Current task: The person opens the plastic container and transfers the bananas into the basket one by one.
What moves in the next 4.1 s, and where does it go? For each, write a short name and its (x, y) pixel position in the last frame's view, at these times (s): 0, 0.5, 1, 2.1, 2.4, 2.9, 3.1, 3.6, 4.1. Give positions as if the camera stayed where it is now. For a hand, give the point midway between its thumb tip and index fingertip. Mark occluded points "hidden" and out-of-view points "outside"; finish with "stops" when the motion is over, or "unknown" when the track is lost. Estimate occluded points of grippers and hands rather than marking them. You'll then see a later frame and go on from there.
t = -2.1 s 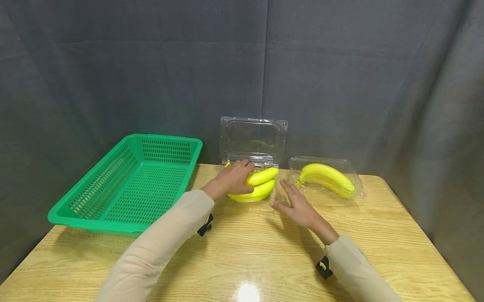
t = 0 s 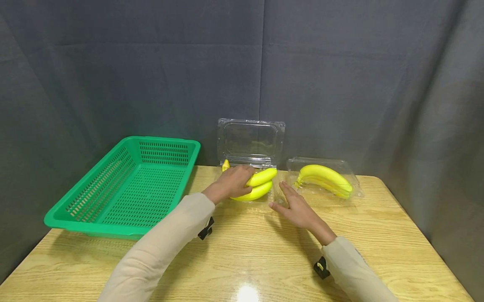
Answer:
bunch of yellow bananas: (251, 185) (249, 182) (248, 178) (246, 173) (244, 173) (241, 172) (240, 171) (236, 169) (232, 167)
left hand: (253, 180) (250, 178) (250, 174) (248, 168) (247, 168) (244, 166) (244, 165) (239, 162) (234, 160)

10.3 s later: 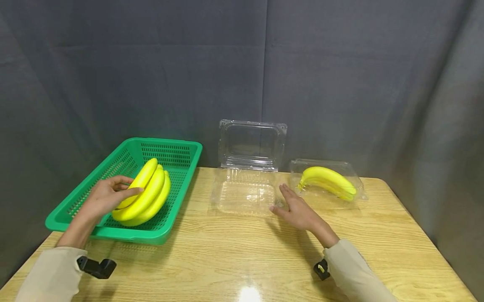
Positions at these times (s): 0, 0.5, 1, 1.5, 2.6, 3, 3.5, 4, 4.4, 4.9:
bunch of yellow bananas: (144, 195) (145, 200) (147, 203) (149, 204) stops
left hand: (147, 183) (150, 188) (153, 192) (154, 194) (156, 195) (156, 193) (154, 192) stops

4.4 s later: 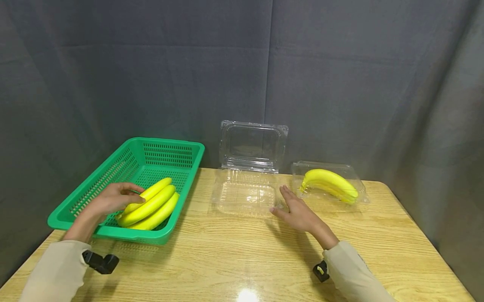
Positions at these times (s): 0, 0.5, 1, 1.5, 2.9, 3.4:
left hand: (153, 192) (152, 192) (151, 189) (154, 186) (185, 172) (200, 168)
right hand: (276, 194) (276, 195) (275, 193) (274, 191) (288, 176) (295, 173)

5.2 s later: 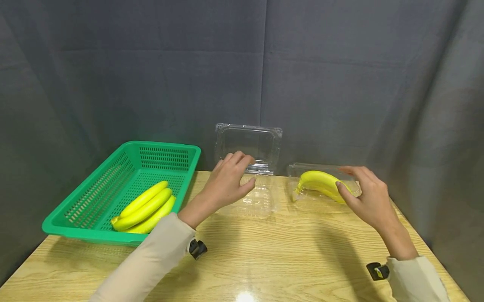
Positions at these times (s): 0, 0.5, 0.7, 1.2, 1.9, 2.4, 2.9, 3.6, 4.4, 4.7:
left hand: (255, 170) (267, 173) (271, 174) (281, 177) (289, 179) (293, 182) (297, 188) (295, 195) stops
right hand: (335, 176) (347, 176) (349, 176) (352, 179) (355, 186) (353, 190) (355, 194) (353, 198) stops

